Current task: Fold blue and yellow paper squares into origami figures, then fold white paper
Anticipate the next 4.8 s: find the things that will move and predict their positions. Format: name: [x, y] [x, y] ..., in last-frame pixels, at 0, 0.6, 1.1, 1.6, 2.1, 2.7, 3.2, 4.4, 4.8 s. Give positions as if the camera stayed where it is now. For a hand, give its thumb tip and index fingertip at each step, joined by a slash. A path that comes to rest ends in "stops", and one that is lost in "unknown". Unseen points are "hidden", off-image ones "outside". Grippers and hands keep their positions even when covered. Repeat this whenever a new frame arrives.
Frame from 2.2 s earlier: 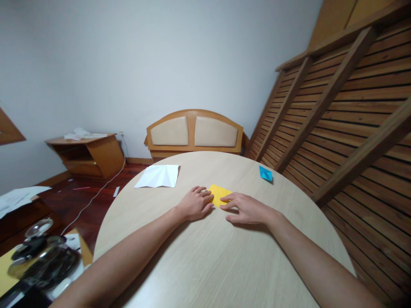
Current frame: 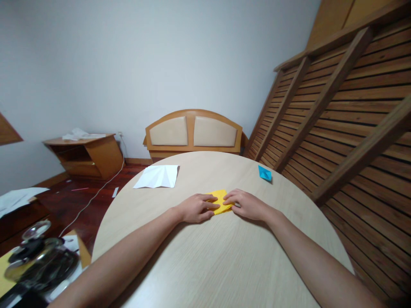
left hand: [213, 214]/[220, 208] [211, 213]/[221, 207] [212, 215]/[222, 211] [214, 219]/[219, 220] [215, 219]/[211, 223] stops
right hand: [232, 206]/[222, 206] [224, 200]/[222, 197] [224, 200]/[220, 195] [225, 199]/[222, 196] [226, 198]/[222, 195] [225, 200]/[224, 191] [227, 197]/[226, 190] [226, 196]/[227, 191] [231, 199]/[227, 192]

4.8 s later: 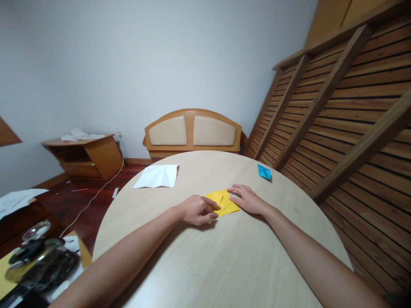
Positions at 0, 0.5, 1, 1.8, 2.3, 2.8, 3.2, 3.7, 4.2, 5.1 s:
yellow origami paper: [222, 202] [222, 199] [222, 199] [221, 205] [220, 208] stops
left hand: [217, 217]/[211, 223] [215, 218]/[226, 213] [212, 214]/[224, 207] [212, 209]/[220, 206] [216, 206]/[216, 192] [214, 206]/[216, 191] [207, 207]/[217, 193] [207, 205]/[212, 204] [207, 200]/[209, 198] [210, 197]/[209, 195]
right hand: [231, 197]/[227, 191] [228, 198]/[223, 193] [224, 206]/[221, 192] [223, 211]/[218, 192] [223, 200]/[220, 196] [222, 202]/[221, 201] [229, 206]/[220, 201] [232, 205]/[228, 205] [233, 204]/[230, 202] [223, 197]/[225, 200]

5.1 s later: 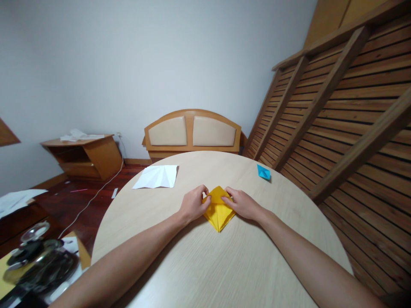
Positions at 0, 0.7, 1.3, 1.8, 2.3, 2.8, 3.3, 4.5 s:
yellow origami paper: [218, 210] [218, 211] [219, 213] [220, 217] [222, 225] [222, 227] [220, 221] [218, 206]
left hand: [209, 197]/[208, 196] [210, 194]/[212, 195] [210, 194]/[211, 193] [211, 193]/[211, 194] [214, 194]/[214, 198] [215, 195]/[216, 199] [209, 193]/[209, 196] [215, 206]/[218, 197]
right hand: [222, 198]/[224, 200] [220, 196]/[223, 201] [220, 196]/[223, 196] [218, 199]/[218, 200] [217, 198]/[216, 197] [218, 196]/[216, 197] [217, 200]/[216, 201] [218, 204]/[213, 200]

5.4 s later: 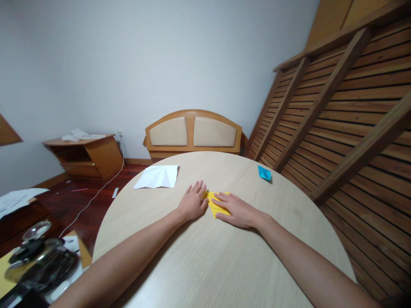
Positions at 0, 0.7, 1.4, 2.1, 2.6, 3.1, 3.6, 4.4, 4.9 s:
left hand: [208, 200]/[207, 188] [212, 204]/[216, 196] [212, 205]/[216, 196] [212, 205]/[216, 197] [214, 207]/[219, 203] [213, 205]/[217, 202] [211, 205]/[211, 208] [210, 204]/[214, 198] [211, 209]/[214, 196]
right hand: [215, 216]/[210, 201] [218, 218]/[210, 205] [218, 217]/[214, 200] [218, 217]/[214, 198] [219, 212]/[217, 194] [219, 210]/[216, 193] [219, 212]/[215, 194] [218, 213]/[212, 203] [220, 206]/[212, 204]

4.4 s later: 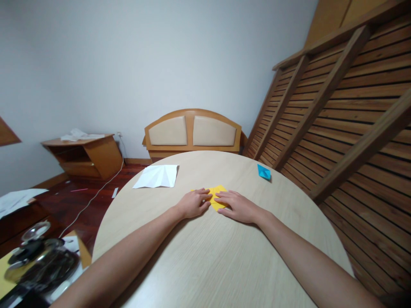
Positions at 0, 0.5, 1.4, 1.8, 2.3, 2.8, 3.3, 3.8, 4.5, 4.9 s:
yellow origami paper: [215, 197] [215, 197] [215, 194] [215, 194] [217, 194] [218, 192] [221, 195] [222, 199] [221, 204] [222, 203]
left hand: [210, 203]/[214, 197] [211, 208]/[214, 195] [209, 200]/[212, 200] [209, 200]/[208, 203] [208, 197]/[207, 199] [208, 192]/[204, 193] [204, 187]/[202, 188] [203, 191]/[206, 188] [215, 208]/[221, 205] [214, 208]/[220, 203]
right hand: [218, 211]/[212, 202] [220, 205]/[212, 203] [221, 197]/[212, 198] [216, 198]/[214, 198] [219, 197]/[219, 190] [224, 189]/[223, 182] [227, 187]/[226, 180] [228, 192]/[227, 184] [220, 205]/[216, 194] [219, 210]/[218, 193]

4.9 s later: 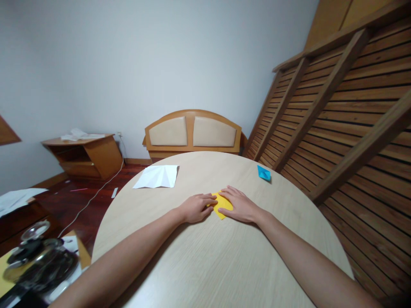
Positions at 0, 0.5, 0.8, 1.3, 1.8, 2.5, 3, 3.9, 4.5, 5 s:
yellow origami paper: [222, 204] [221, 204] [221, 205] [220, 205] [216, 201] [215, 199] [216, 197] [214, 195] stops
left hand: [213, 209]/[220, 204] [214, 209]/[220, 204] [215, 210]/[221, 204] [210, 209]/[218, 203] [209, 210]/[217, 204] [209, 211]/[215, 202] [211, 203]/[213, 201] [207, 201]/[209, 199] [209, 201]/[211, 199] [208, 201]/[210, 196]
right hand: [219, 211]/[217, 194] [218, 217]/[217, 193] [220, 220]/[218, 193] [222, 220]/[218, 194] [221, 217]/[216, 198] [220, 206]/[219, 208] [224, 203]/[222, 205] [223, 203]/[216, 203] [221, 206]/[214, 203] [222, 211]/[216, 206]

